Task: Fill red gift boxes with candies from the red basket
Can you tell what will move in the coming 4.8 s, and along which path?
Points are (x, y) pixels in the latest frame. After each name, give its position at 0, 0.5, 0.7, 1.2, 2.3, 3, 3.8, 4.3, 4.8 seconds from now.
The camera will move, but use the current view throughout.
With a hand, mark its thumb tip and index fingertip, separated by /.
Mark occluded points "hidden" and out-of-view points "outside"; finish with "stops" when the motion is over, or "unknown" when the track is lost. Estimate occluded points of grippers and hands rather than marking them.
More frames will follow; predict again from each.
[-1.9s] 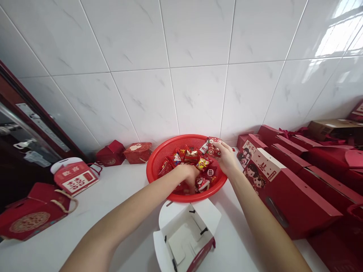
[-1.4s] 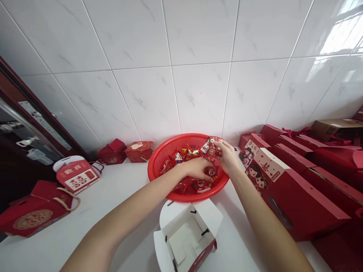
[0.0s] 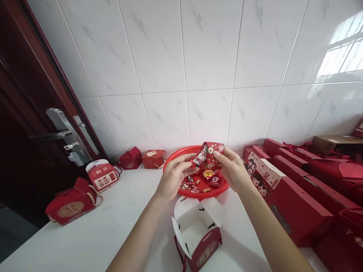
dark red patterned candy packets: (214, 155) (238, 162) (233, 177) (227, 194) (227, 189) (223, 188) (225, 177) (221, 179) (218, 174)
red and white candy packet: (200, 157) (202, 171) (203, 175) (204, 183) (205, 174) (205, 174) (206, 177) (205, 177) (203, 181)
left hand: (195, 161)/(198, 156) (197, 173)/(199, 178) (199, 177)/(204, 179) (201, 181)/(208, 178) (203, 186)/(203, 170) (192, 176)/(199, 175) (194, 178)/(203, 178) (197, 180)/(206, 179) (198, 185)/(205, 181)
right hand: (215, 151)/(209, 149) (232, 154)/(230, 145) (224, 164)/(218, 156) (209, 186)/(218, 192) (212, 177)/(213, 180) (210, 183)/(210, 181) (208, 183)/(207, 173) (207, 182)/(206, 176) (210, 184)/(203, 186)

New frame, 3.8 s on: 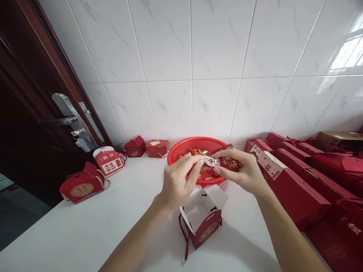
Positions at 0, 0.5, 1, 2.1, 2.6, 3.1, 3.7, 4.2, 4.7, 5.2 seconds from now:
dark red patterned candy packets: (230, 162) (226, 165) (223, 161) stops
left hand: (200, 162)/(209, 162) (203, 164)/(211, 164) (203, 169)/(210, 166) (199, 165)/(200, 171) (199, 165)/(200, 169) (200, 165)/(200, 169) (200, 165)/(201, 170) (201, 166)/(201, 170) (201, 166)/(203, 169) (201, 166)/(205, 168)
right hand: (213, 168)/(212, 159) (212, 168)/(211, 162) (215, 169)/(208, 171) (219, 168)/(212, 168) (218, 168)/(213, 169) stops

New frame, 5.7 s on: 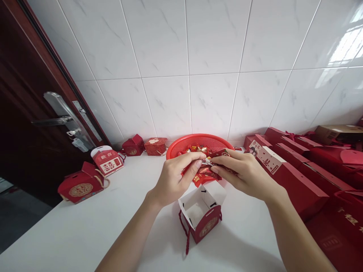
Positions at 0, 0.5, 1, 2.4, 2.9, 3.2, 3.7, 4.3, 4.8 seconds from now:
dark red patterned candy packets: (221, 155) (229, 161) (235, 157) (225, 156) (220, 156) (223, 171) (221, 173) (219, 171) (224, 162)
red and white candy packet: (207, 162) (209, 161) (211, 161) (207, 176) (211, 179) (206, 176) (202, 170) (203, 166) (206, 158)
small orange-red candy packet: (197, 179) (198, 177) (200, 181) (190, 186) (193, 189) (193, 186) (192, 195) (198, 222) (198, 222)
left hand: (199, 162)/(207, 159) (199, 161)/(206, 158) (201, 166)/(207, 153) (199, 170)/(207, 172) (205, 175)/(210, 177) (200, 170)/(204, 171) (203, 180)/(210, 169) (205, 161)/(207, 166) (205, 171)/(208, 163)
right hand: (215, 166)/(211, 168) (215, 167)/(212, 158) (220, 166)/(217, 156) (224, 154)/(214, 136) (218, 158)/(212, 140) (218, 173)/(214, 168) (214, 176)/(210, 177) (217, 175)/(210, 170) (222, 159)/(222, 158)

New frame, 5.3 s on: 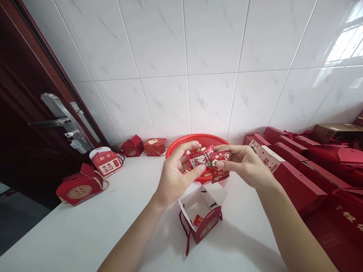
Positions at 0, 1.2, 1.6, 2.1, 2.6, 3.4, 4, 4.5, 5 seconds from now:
red gift box with red cord handles: (201, 215) (201, 215) (201, 215) (201, 223) (199, 241) (196, 236) (204, 241) (208, 261) hidden
dark red patterned candy packets: (220, 165) (210, 187) (202, 216) (202, 216) (202, 216) hidden hidden hidden hidden
red and white candy packet: (198, 160) (201, 213) hidden hidden hidden hidden hidden hidden hidden
left hand: (206, 165)/(200, 146) (187, 192)/(190, 190) (185, 193)/(187, 189) unknown
right hand: (217, 164)/(212, 152) (202, 182)/(205, 182) (211, 182)/(212, 183) (219, 213)/(217, 195) (215, 230)/(207, 204) (216, 221)/(213, 207) (215, 212)/(211, 204) (233, 204)/(236, 202) (225, 205)/(230, 205)

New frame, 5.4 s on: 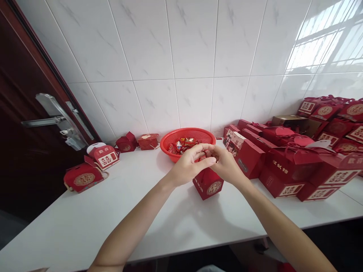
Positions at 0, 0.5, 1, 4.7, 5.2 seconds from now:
red gift box with red cord handles: (208, 183) (214, 178) (221, 166) (228, 122) (227, 122)
left hand: (216, 159)/(217, 150) (207, 161)/(207, 151) (203, 170)/(202, 170) unknown
right hand: (205, 160)/(208, 159) (210, 153)/(215, 158) (221, 140)/(226, 145) (225, 122)/(232, 117) (224, 123)/(230, 117)

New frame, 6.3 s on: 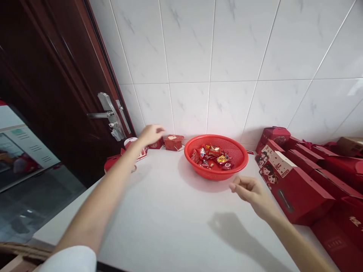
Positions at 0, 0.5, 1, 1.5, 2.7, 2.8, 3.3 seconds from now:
red gift box with beige rope handles: (112, 162) (143, 175) (177, 188) (216, 204) (208, 215) stops
right hand: (229, 184)/(239, 195) (239, 193)/(246, 206) (233, 194)/(239, 205) (224, 192)/(225, 202) (220, 202)/(233, 210) (219, 205)/(233, 210) (222, 232)/(231, 212)

